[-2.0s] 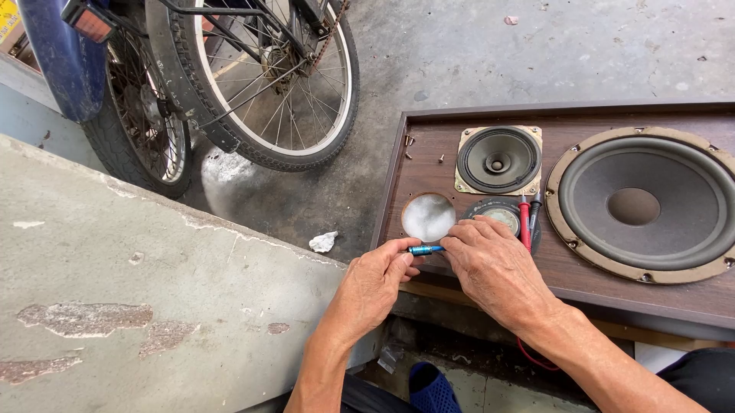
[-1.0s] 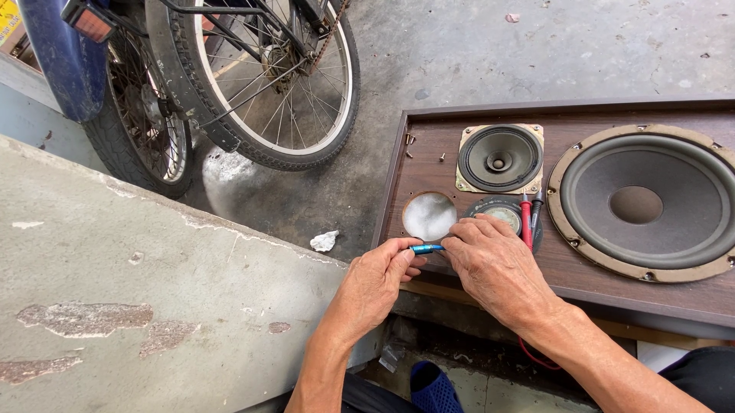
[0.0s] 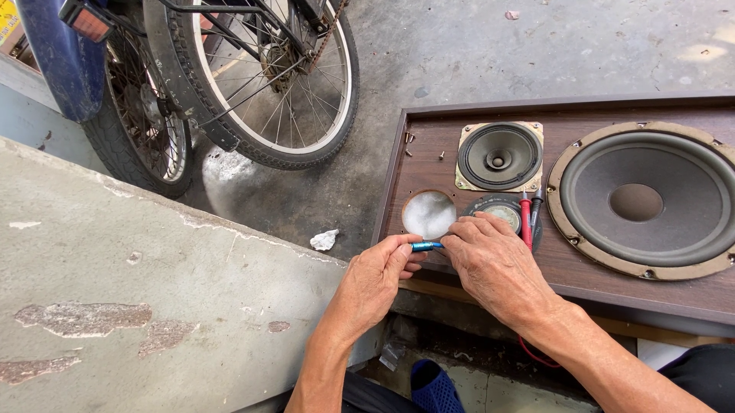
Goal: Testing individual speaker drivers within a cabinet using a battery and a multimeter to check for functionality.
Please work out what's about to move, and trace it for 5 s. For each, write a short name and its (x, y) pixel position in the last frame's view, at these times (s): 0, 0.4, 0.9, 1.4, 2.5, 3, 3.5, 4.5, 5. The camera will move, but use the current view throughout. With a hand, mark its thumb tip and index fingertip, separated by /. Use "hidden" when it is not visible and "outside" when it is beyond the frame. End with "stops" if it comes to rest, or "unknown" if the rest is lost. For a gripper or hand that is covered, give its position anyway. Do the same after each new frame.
right hand: (460, 245)/(449, 250) (461, 247)/(447, 250) (460, 247)/(451, 253) (449, 249)/(452, 252) (448, 252)/(451, 253) stops

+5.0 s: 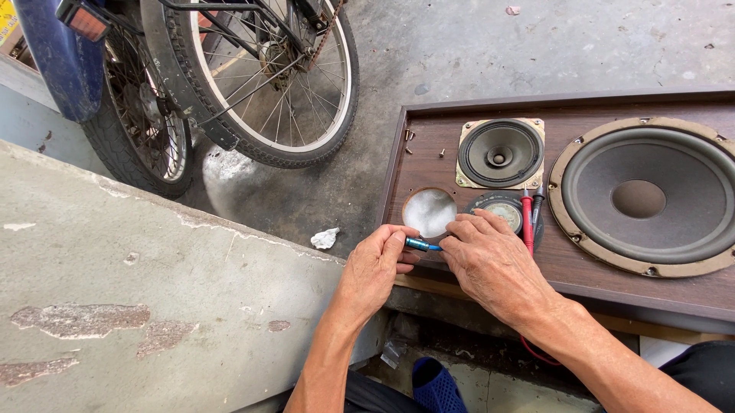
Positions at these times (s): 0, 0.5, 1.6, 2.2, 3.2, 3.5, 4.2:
small blue capacitor with wire lead: (417, 244) (417, 245) (418, 243) (417, 243) (421, 242) (430, 237) (426, 230)
left hand: (400, 233)/(418, 234) (399, 234)/(419, 235) (400, 234)/(419, 237) (400, 234)/(418, 238) (413, 229)/(419, 233) (428, 222)/(427, 221) (423, 215)/(422, 217)
right hand: (444, 251)/(449, 253) (444, 253)/(448, 254) (444, 251)/(448, 250) (443, 250)/(447, 250) (444, 252)/(448, 251) (437, 248)/(441, 245) (432, 252)/(435, 238)

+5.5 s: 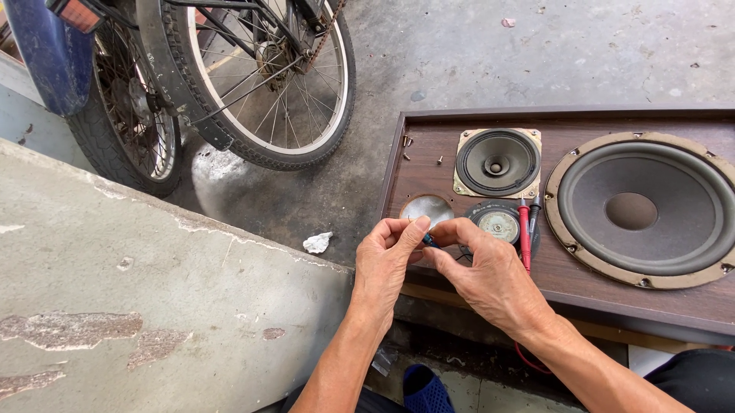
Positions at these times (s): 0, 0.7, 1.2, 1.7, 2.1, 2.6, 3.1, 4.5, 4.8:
right hand: (425, 255)/(426, 235) (425, 249)/(426, 241) (440, 257)/(436, 250) (451, 252)/(443, 251) (449, 253)/(440, 254) (450, 259)/(443, 257) (452, 259)/(451, 257) (452, 260)/(462, 267) (449, 255)/(445, 244)

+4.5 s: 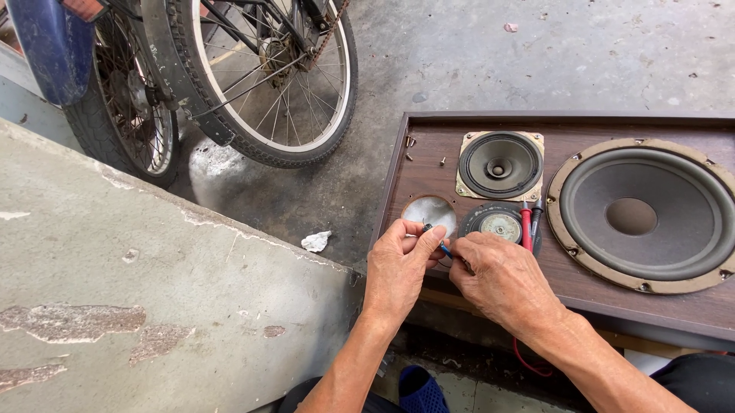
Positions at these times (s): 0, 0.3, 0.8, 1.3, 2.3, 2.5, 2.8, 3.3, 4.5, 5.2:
small blue capacitor with wire lead: (434, 235) (430, 232) (457, 222) (449, 215) (437, 210) (448, 215) (442, 212) (415, 212) (455, 210) (480, 224)
red multimeter probe: (527, 229) (527, 229) (529, 228) (532, 236) (428, 243) (433, 245) (424, 239) (396, 225) hidden (516, 253)
black multimeter probe: (535, 224) (535, 224) (540, 229) (538, 236) (422, 243) (428, 246) (417, 247) hidden hidden (521, 246)
left hand: (446, 226)/(438, 234) (436, 221)/(431, 230) (446, 242)/(453, 234) (451, 232)/(451, 235) (421, 217)/(424, 223) (428, 226)/(435, 225) (430, 233)/(430, 224) (413, 229)/(409, 227) (445, 220)/(448, 231) (470, 247)/(469, 239)
right hand: (455, 261)/(464, 268) (452, 256)/(449, 245) (526, 242)/(541, 214) (532, 252)/(532, 225) outside outside outside outside (445, 277)/(446, 219) (513, 243)/(487, 240)

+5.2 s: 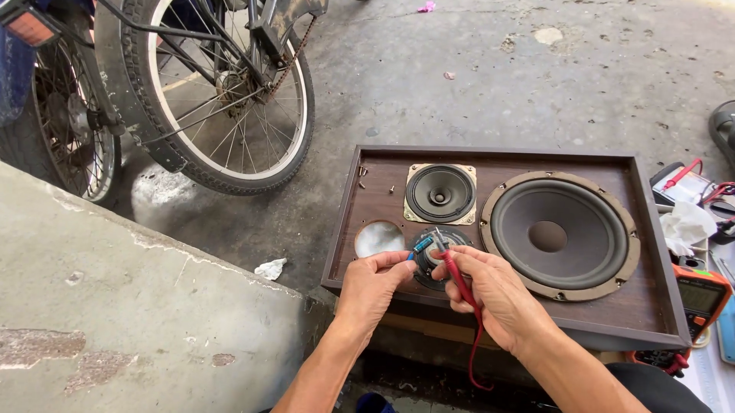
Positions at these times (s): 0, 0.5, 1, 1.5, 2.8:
small blue capacitor with wire lead: (423, 243) (401, 236) (413, 239) stops
red multimeter probe: (452, 267) (443, 266) (440, 269) (437, 268) (438, 280)
black multimeter probe: (457, 262) (452, 244) (451, 254) (445, 255) (466, 243)
right hand: (451, 259)/(429, 258) (432, 249)/(440, 258) (431, 263)/(431, 270) (431, 260)/(426, 267) (454, 246)/(442, 235)

